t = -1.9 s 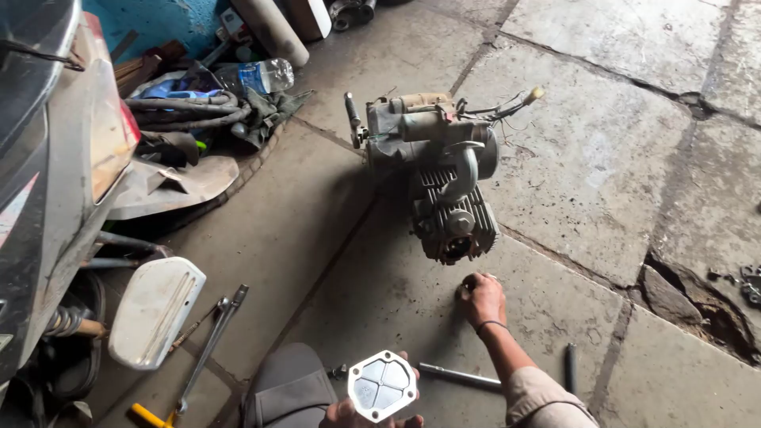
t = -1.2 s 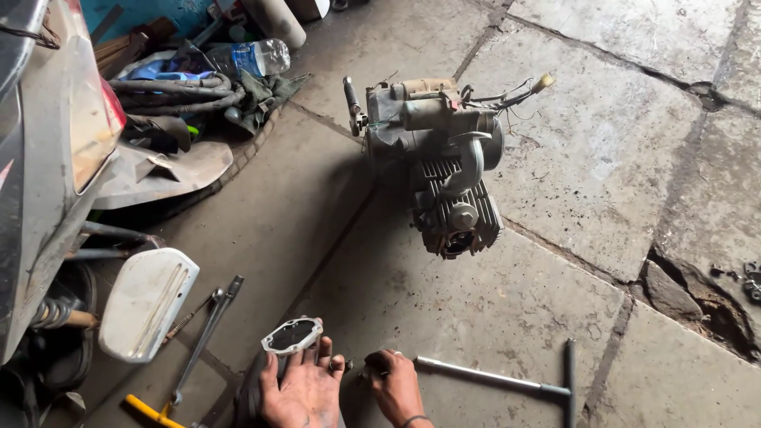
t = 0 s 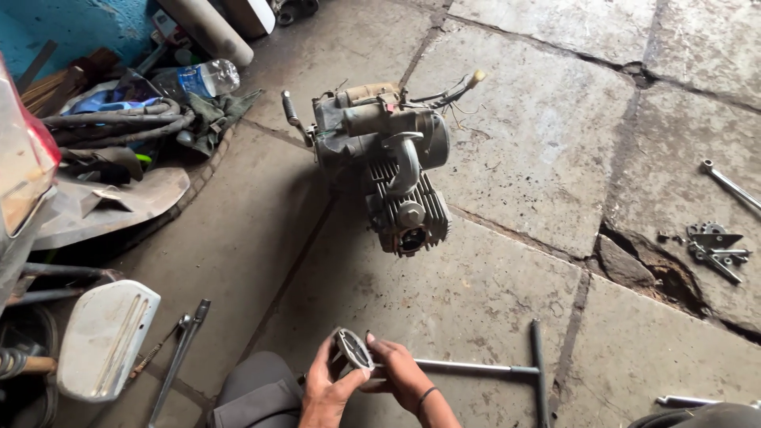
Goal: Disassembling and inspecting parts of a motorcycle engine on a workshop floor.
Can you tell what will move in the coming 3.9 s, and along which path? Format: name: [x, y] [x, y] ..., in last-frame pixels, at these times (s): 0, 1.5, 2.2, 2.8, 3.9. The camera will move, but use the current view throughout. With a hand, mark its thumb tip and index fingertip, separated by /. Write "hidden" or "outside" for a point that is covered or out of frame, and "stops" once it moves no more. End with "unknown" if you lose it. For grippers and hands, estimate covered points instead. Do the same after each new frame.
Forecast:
small metal nuts and washers: [320, 379] [320, 379] [309, 386] [317, 398] [337, 348]
right hand: [369, 337]/[359, 351] [343, 416]/[353, 389] [317, 397]/[309, 375] [311, 407]/[314, 396] [389, 427]/[392, 413]

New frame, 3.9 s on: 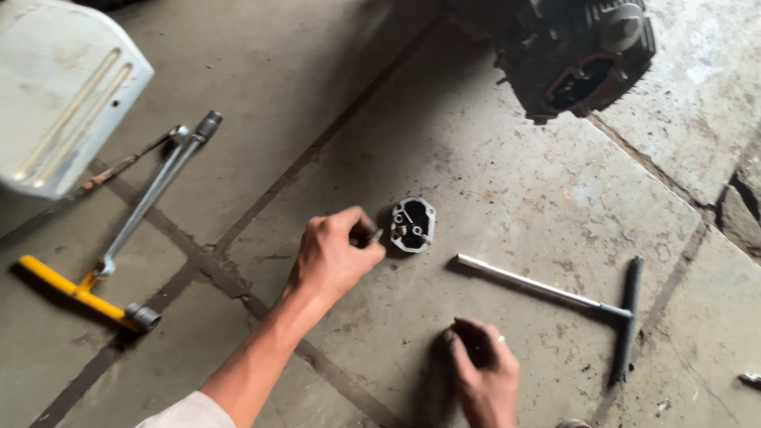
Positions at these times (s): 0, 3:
left hand: [376, 241]/[370, 235] [479, 204]/[439, 194]
right hand: [452, 337]/[457, 321] [576, 232]/[601, 198]

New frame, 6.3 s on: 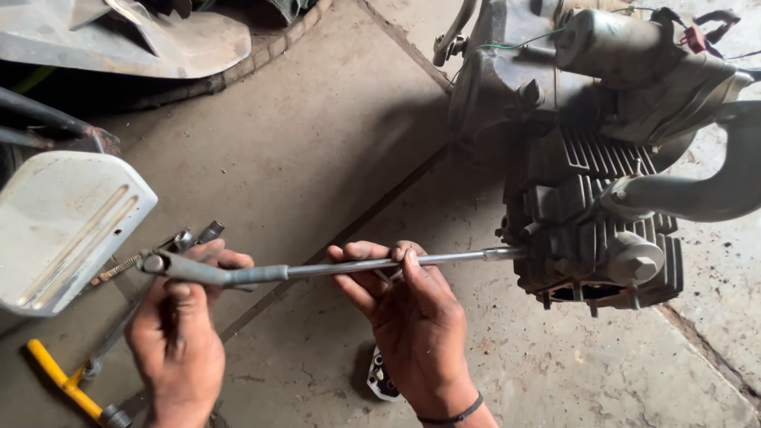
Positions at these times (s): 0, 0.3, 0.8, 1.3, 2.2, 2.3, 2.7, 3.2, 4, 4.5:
gray T-handle socket wrench: [339, 267] [338, 266] [345, 220] [353, 229] [330, 240] [330, 242] [345, 255] [343, 240] [336, 210] [350, 216]
motorcycle engine: [594, 143] [594, 143] [594, 143] [594, 143] [568, 156] [570, 158] [578, 164] [585, 164] [595, 139] [618, 141]
left hand: [183, 283]/[214, 258] [209, 273]/[218, 235] [221, 185]/[238, 164] [210, 180]/[244, 208] [209, 181]/[241, 221] [222, 184]/[244, 235] [275, 186]/[268, 231] [250, 207]/[265, 182] [217, 218]/[238, 158] [253, 220]/[259, 177]
right hand: [415, 249]/[392, 255] [417, 250]/[396, 256] [449, 236]/[413, 219] [460, 238]/[420, 232] [747, 94]/[726, 103] [750, 99]/[730, 120] [713, 236]/[708, 258] [717, 227]/[712, 251] outside/[743, 68] outside

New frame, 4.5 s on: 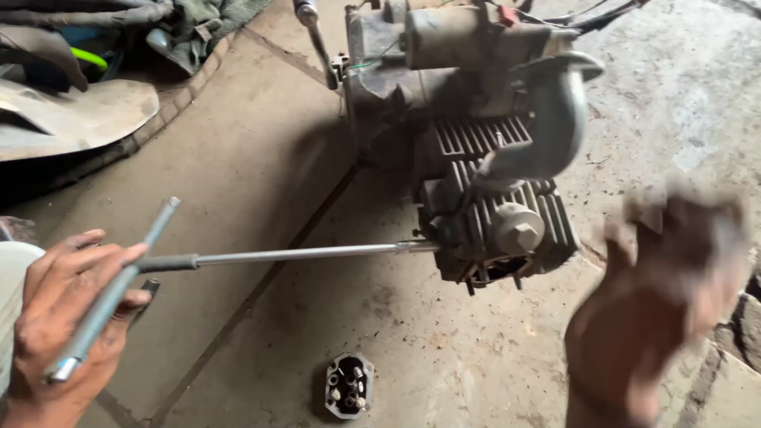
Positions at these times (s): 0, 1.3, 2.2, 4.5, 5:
gray T-handle socket wrench: [252, 257] [238, 288] [243, 284] hidden hidden
left hand: [145, 289]/[134, 247] outside/[7, 281] [215, 281]/[214, 261] [438, 261]/[429, 234] [439, 250]/[431, 247]
right hand: [687, 247]/[658, 209] [206, 292]/[200, 291] [233, 274]/[227, 255] unknown

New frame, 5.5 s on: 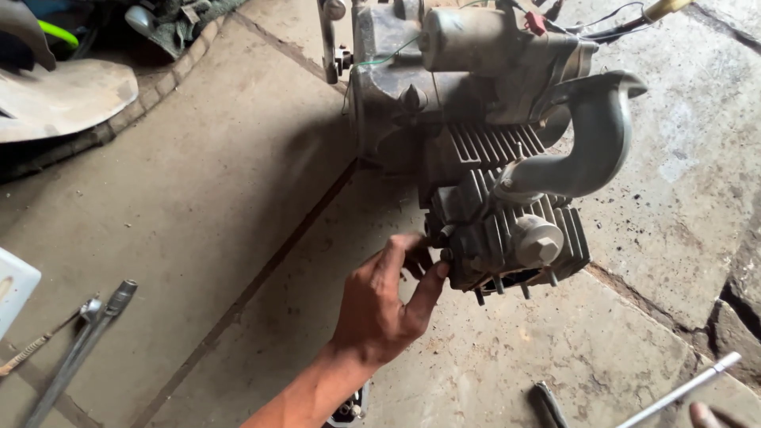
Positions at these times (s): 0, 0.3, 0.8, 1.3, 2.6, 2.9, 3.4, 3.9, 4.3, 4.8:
square side cover with round gasket: hidden hidden hidden hidden hidden hidden [595, 234] [633, 251] [632, 276] [586, 308]
long thin bolt: [444, 254] hidden hidden hidden hidden [425, 240] [434, 251] [437, 248] [416, 245] [316, 284]
left hand: [437, 263]/[420, 249] [440, 252]/[427, 263] [435, 255]/[428, 255] [441, 279]/[423, 306] [426, 246]/[427, 267] [418, 240]/[413, 280] [411, 253]/[415, 261] [417, 257]/[416, 239] [375, 258]/[377, 244] [275, 331]/[276, 312]

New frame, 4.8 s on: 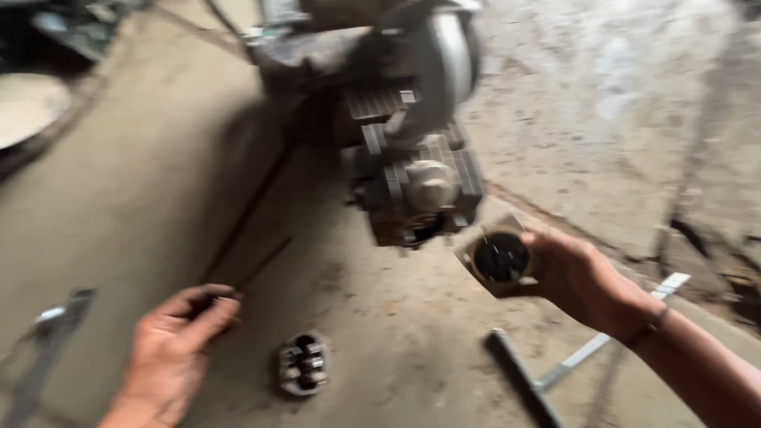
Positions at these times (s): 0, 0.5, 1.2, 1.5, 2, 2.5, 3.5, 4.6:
square side cover with round gasket: [499, 256] [357, 362] [358, 371] stops
long thin bolt: [264, 264] [296, 368] [312, 356] [320, 364] [311, 376] [354, 392] hidden hidden
left hand: [226, 309]/[229, 293] [272, 413]/[269, 404] [299, 405]/[290, 395] [297, 403]/[290, 392] [293, 406]/[284, 397] [350, 418]/[344, 397] [360, 426]/[349, 373] [337, 419]/[355, 349]
right hand: [530, 234]/[490, 239] [375, 365]/[358, 328] [396, 390]/[373, 345] [414, 378]/[390, 347] [433, 378]/[418, 362] [454, 363]/[432, 331] outside outside/[340, 423]

